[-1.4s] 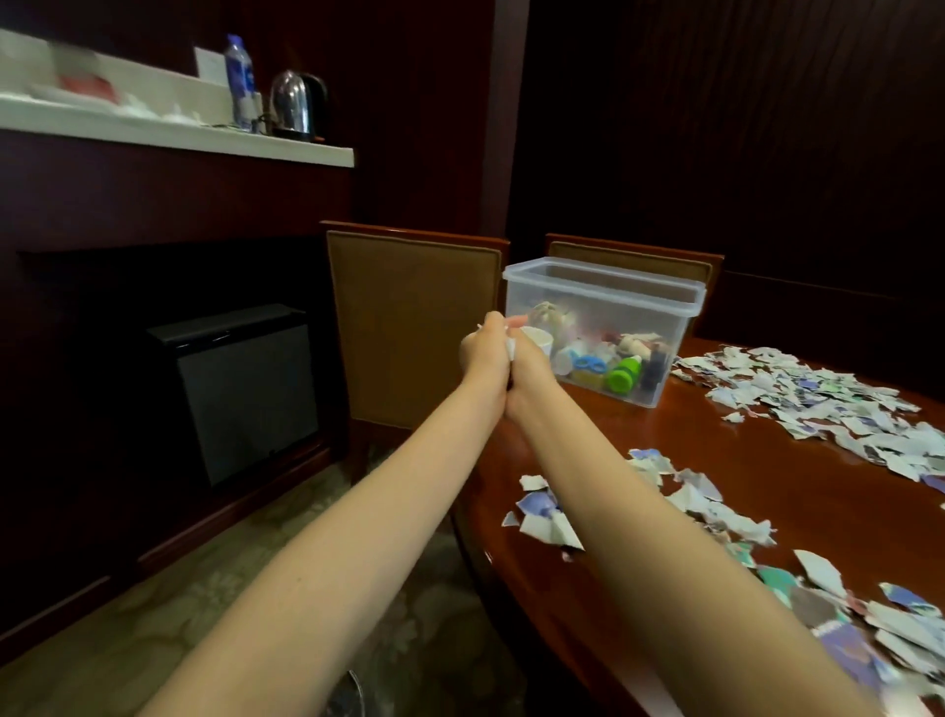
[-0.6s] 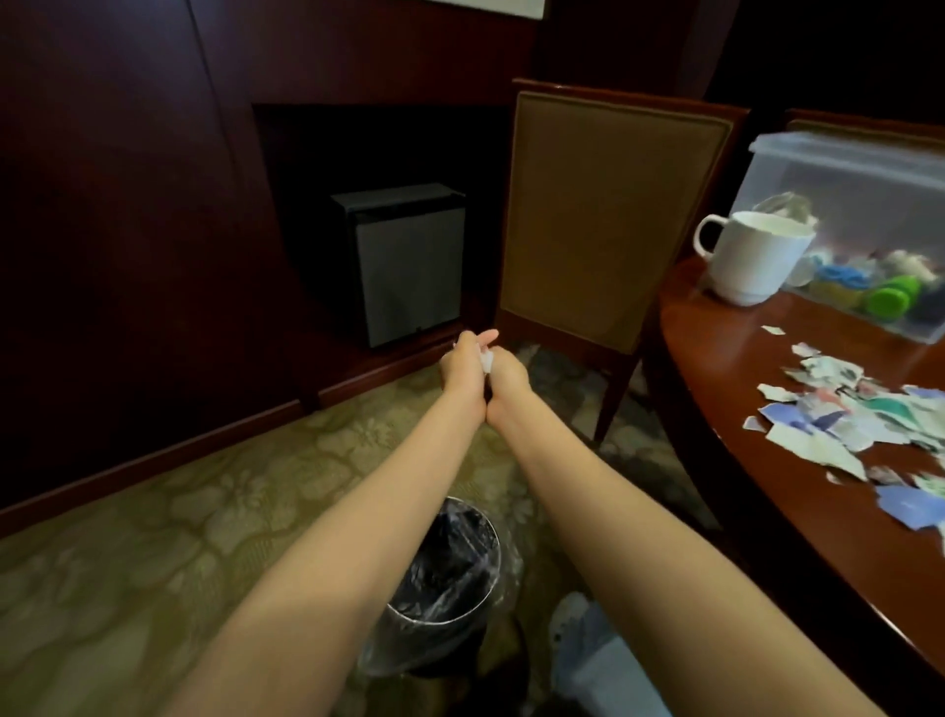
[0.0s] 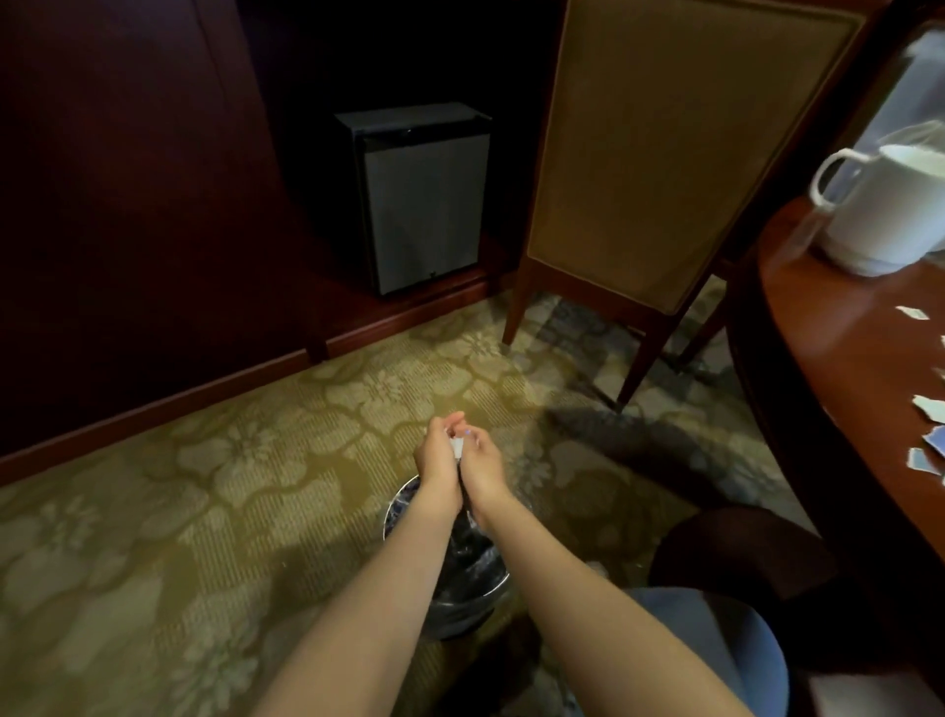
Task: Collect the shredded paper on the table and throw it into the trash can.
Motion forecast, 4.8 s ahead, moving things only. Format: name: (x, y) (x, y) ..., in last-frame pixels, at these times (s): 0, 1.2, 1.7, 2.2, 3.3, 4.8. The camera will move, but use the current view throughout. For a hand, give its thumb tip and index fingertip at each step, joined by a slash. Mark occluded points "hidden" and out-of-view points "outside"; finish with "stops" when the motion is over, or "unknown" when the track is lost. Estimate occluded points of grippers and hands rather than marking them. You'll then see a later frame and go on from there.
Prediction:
bunch of shredded paper: (458, 446) (451, 489) (454, 506) (458, 555) (458, 555) hidden
left hand: (450, 427)/(465, 417) (438, 464)/(460, 464) (437, 481)/(459, 480) (456, 464)/(473, 473) (688, 307)/(704, 279) outside
right hand: (457, 434)/(443, 431) (475, 472)/(447, 482) (483, 479)/(464, 493) (505, 467)/(480, 478) (787, 240)/(721, 253) outside

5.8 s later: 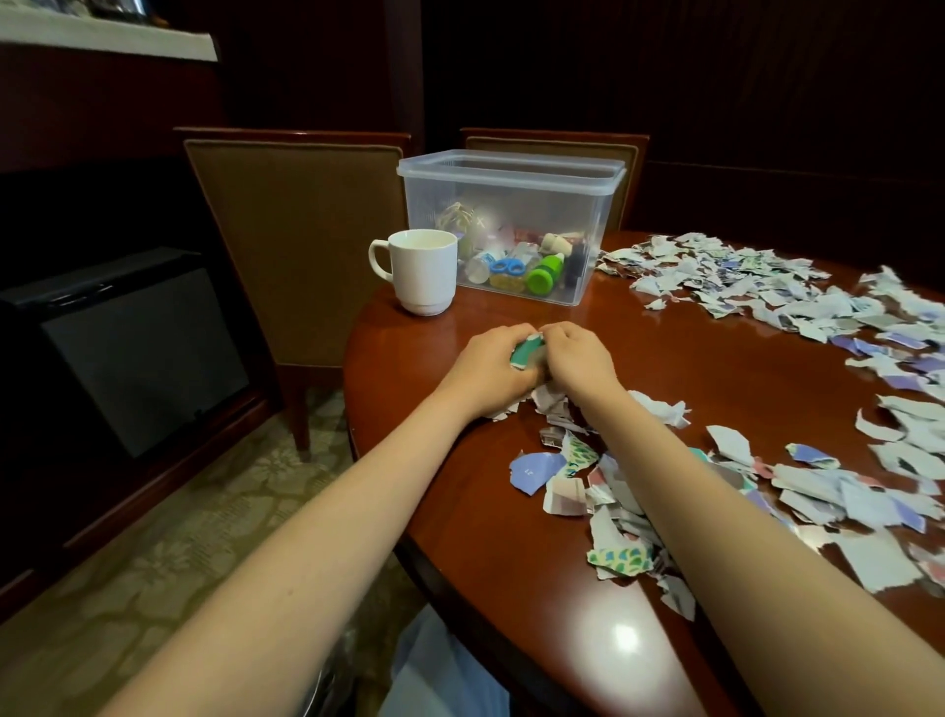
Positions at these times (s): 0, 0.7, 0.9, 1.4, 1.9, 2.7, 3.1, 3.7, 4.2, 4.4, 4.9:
bunch of shredded paper: (527, 355) (498, 345) (496, 347) (494, 346) (526, 352) (533, 306) (450, 278) (259, 334) (211, 477) (207, 513) (215, 610)
left hand: (543, 365)/(540, 357) (478, 309)/(492, 332) (476, 313)/(488, 323) (474, 314)/(483, 325) (502, 315)/(512, 328) (515, 297)/(530, 303) (430, 271)/(441, 274) (237, 334)/(266, 343) (184, 483)/(220, 487) (175, 523)/(214, 520) (195, 625)/(211, 609)
right hand: (554, 325)/(537, 331) (480, 400)/(511, 317) (455, 414)/(514, 307) (506, 378)/(521, 353) (542, 357)/(520, 340) (535, 302)/(528, 288) (454, 276)/(447, 269) (260, 335)/(245, 329) (206, 484)/(177, 483) (199, 522)/(171, 521) (216, 605)/(184, 614)

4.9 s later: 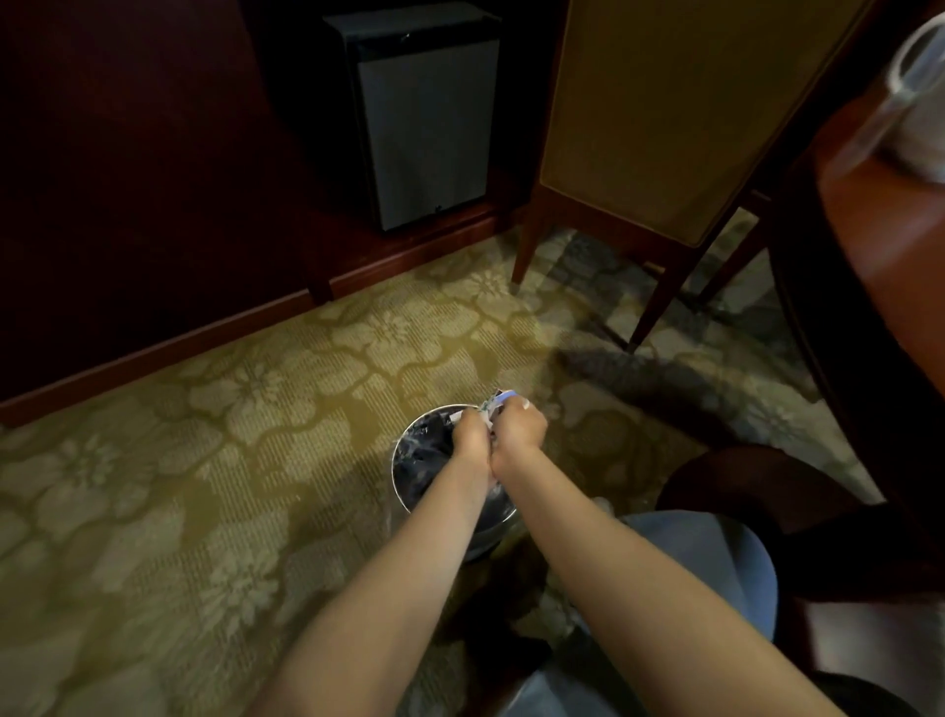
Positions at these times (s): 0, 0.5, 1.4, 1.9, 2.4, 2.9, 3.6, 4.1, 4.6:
bunch of shredded paper: (492, 409) (478, 442) (469, 463) (471, 465) (470, 497) (470, 497) (470, 497) hidden hidden
left hand: (482, 416)/(506, 413) (469, 444)/(481, 446) (458, 448)/(478, 444) (452, 438)/(476, 438) (453, 414)/(469, 418) (491, 346)/(513, 333) (824, 206)/(853, 178) outside outside
right hand: (507, 411)/(491, 408) (491, 427)/(470, 427) (471, 443)/(464, 451) (489, 441)/(484, 448) (508, 423)/(491, 424) (572, 349)/(541, 345) outside outside outside

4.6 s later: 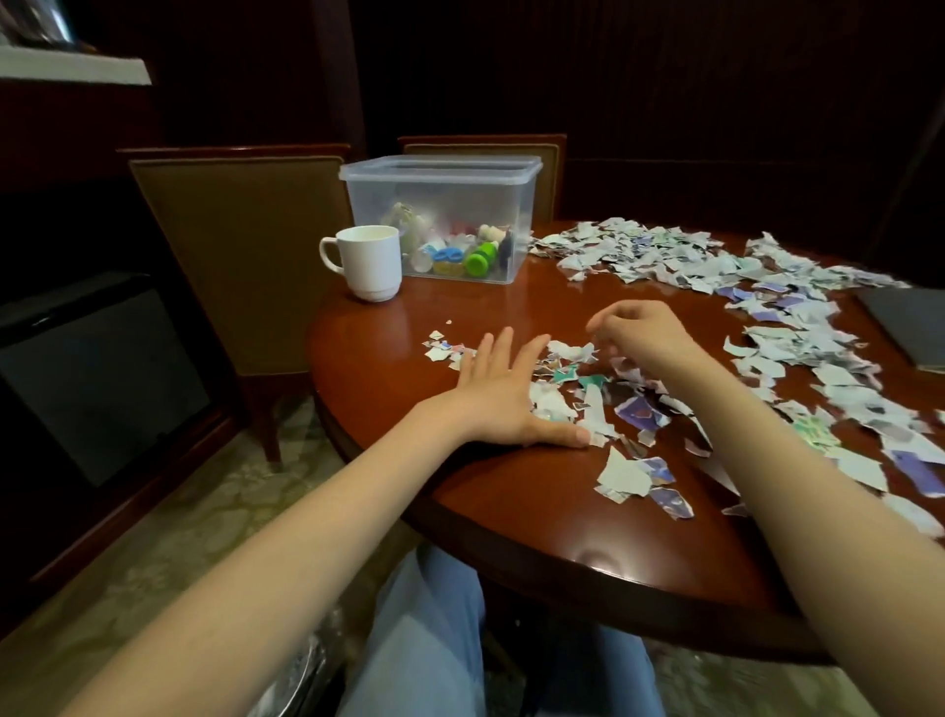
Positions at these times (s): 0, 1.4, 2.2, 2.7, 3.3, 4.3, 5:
bunch of shredded paper: (564, 392) (513, 368) (497, 368) (501, 371) (500, 362) (464, 356) (459, 355)
left hand: (585, 437)/(548, 331) (503, 321)/(471, 302) (469, 320)/(486, 309) (484, 306)/(505, 308) (526, 393)/(508, 301) (457, 335)/(461, 310) (448, 329)/(452, 309)
right hand: (601, 319)/(584, 330) (553, 342)/(569, 332) (509, 326)/(513, 315) (523, 394)/(512, 330) (501, 361)/(487, 319) (463, 368)/(475, 320) (445, 378)/(461, 367)

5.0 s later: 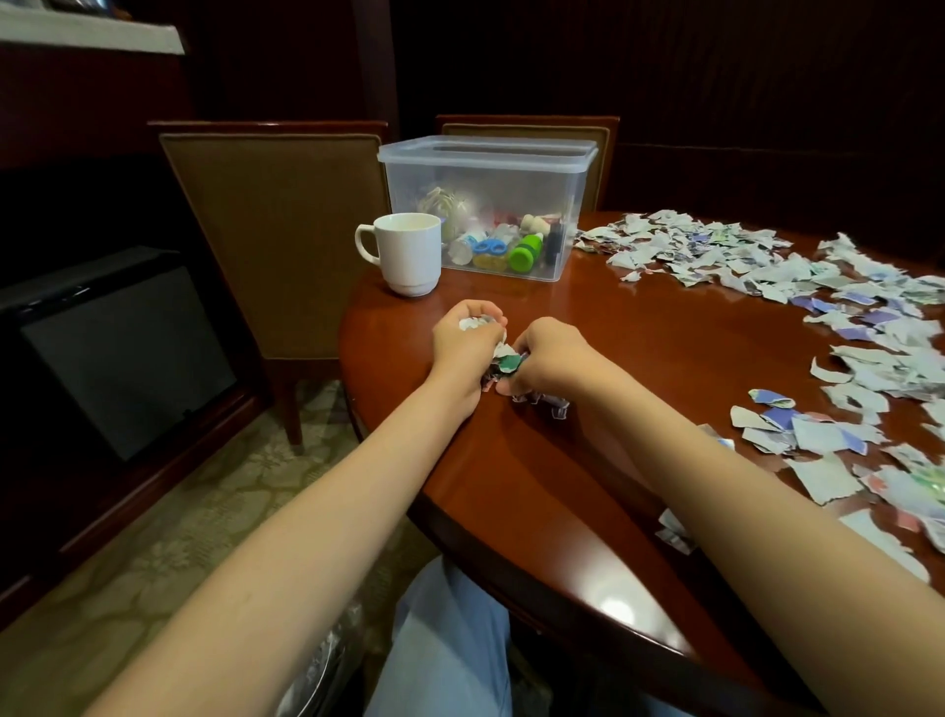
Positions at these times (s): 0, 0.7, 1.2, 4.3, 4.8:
bunch of shredded paper: (498, 358) (508, 359) (525, 333) hidden (240, 695)
left hand: (495, 336)/(503, 315) (501, 333)/(499, 316) (513, 309)/(517, 306) unknown
right hand: (491, 391)/(507, 378) (508, 368)/(508, 368) (535, 326)/(515, 317) unknown

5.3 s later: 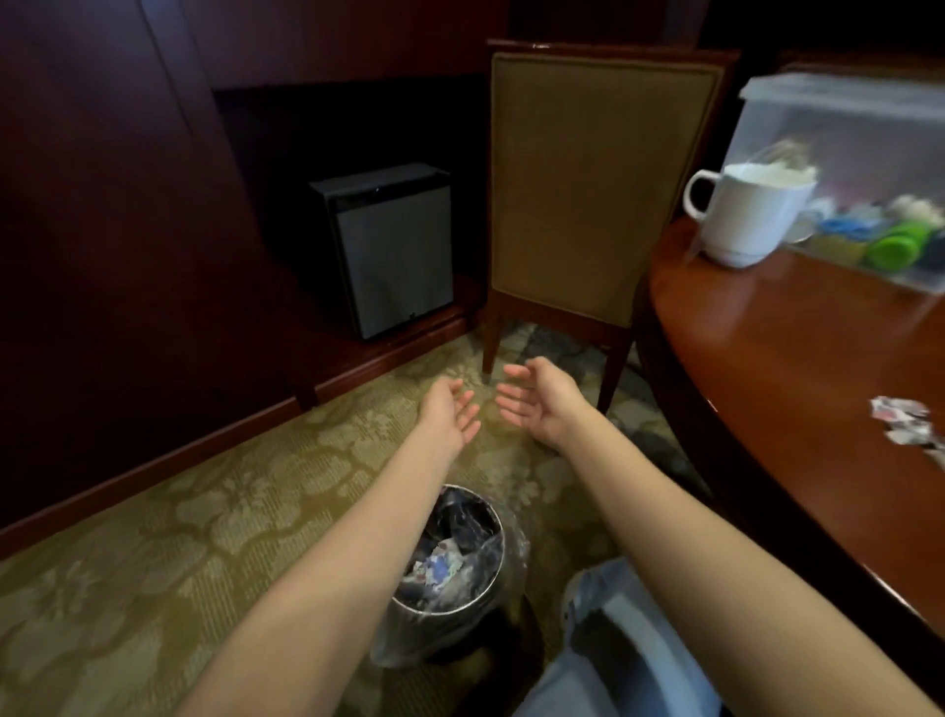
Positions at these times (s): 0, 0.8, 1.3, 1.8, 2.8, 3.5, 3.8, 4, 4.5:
left hand: (463, 380)/(472, 381) (716, 313)/(727, 301) outside outside outside outside outside outside outside
right hand: (520, 368)/(492, 371) (907, 295)/(850, 278) outside outside outside outside outside outside outside

